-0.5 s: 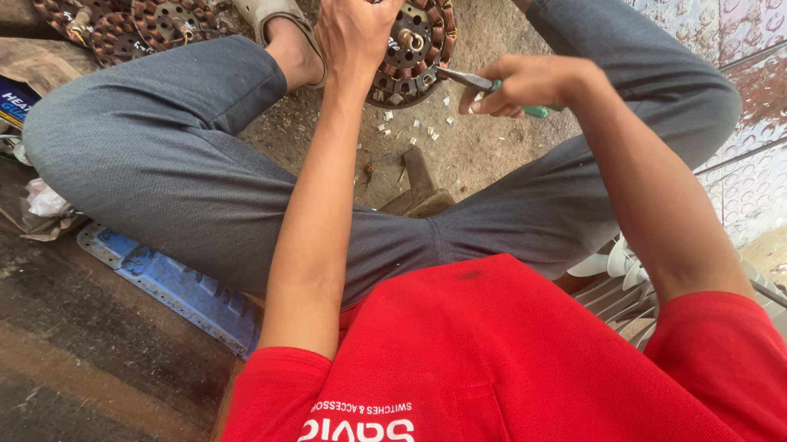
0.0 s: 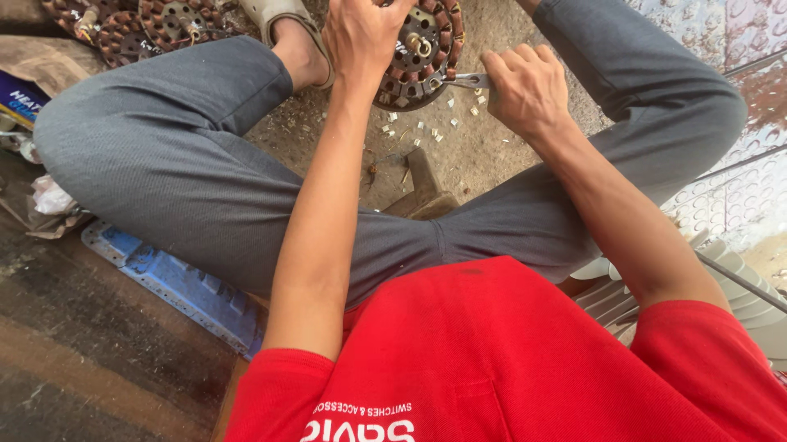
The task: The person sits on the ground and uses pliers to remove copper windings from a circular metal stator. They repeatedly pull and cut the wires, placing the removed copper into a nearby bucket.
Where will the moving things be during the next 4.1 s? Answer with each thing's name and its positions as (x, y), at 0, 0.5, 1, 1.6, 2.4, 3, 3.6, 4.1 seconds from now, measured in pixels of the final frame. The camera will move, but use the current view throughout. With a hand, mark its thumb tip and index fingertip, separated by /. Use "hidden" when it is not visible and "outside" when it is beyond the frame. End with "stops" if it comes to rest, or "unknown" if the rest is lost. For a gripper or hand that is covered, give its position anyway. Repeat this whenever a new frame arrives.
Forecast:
green-handled needle-nose pliers: (482, 81) (500, 87) (481, 76) (473, 90) (503, 50) (489, 46) (495, 92) (487, 98)
right hand: (492, 71)/(488, 60) (491, 113)/(478, 123) (495, 71)/(484, 63) (485, 103)/(481, 106) (511, 98)/(483, 70) (492, 86)/(491, 38) (525, 111)/(487, 76) (488, 115)/(490, 94)

